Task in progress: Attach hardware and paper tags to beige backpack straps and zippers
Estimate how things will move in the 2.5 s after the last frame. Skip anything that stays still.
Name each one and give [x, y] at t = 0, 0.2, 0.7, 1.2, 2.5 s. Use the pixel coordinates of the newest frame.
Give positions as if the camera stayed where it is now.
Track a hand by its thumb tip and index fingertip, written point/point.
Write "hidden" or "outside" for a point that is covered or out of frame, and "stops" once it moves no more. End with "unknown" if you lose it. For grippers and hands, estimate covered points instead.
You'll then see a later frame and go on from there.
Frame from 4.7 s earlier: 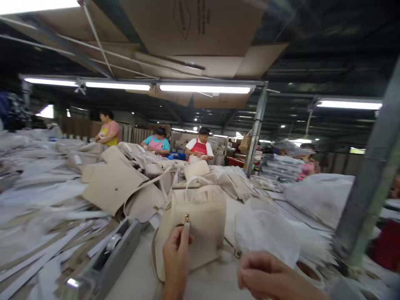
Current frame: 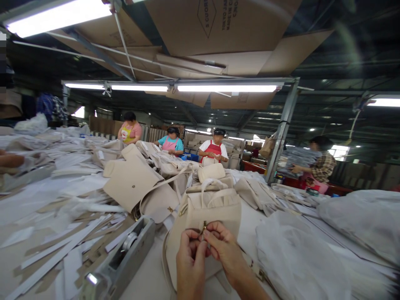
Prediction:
left hand: [205, 239]/[200, 240] [205, 239]/[199, 240] [208, 241]/[202, 241] [209, 243]/[210, 252] [209, 244]/[209, 253]
right hand: [204, 229]/[206, 235] [211, 225]/[206, 229] [213, 221]/[206, 231] [207, 231]/[208, 236] [203, 225]/[203, 234]

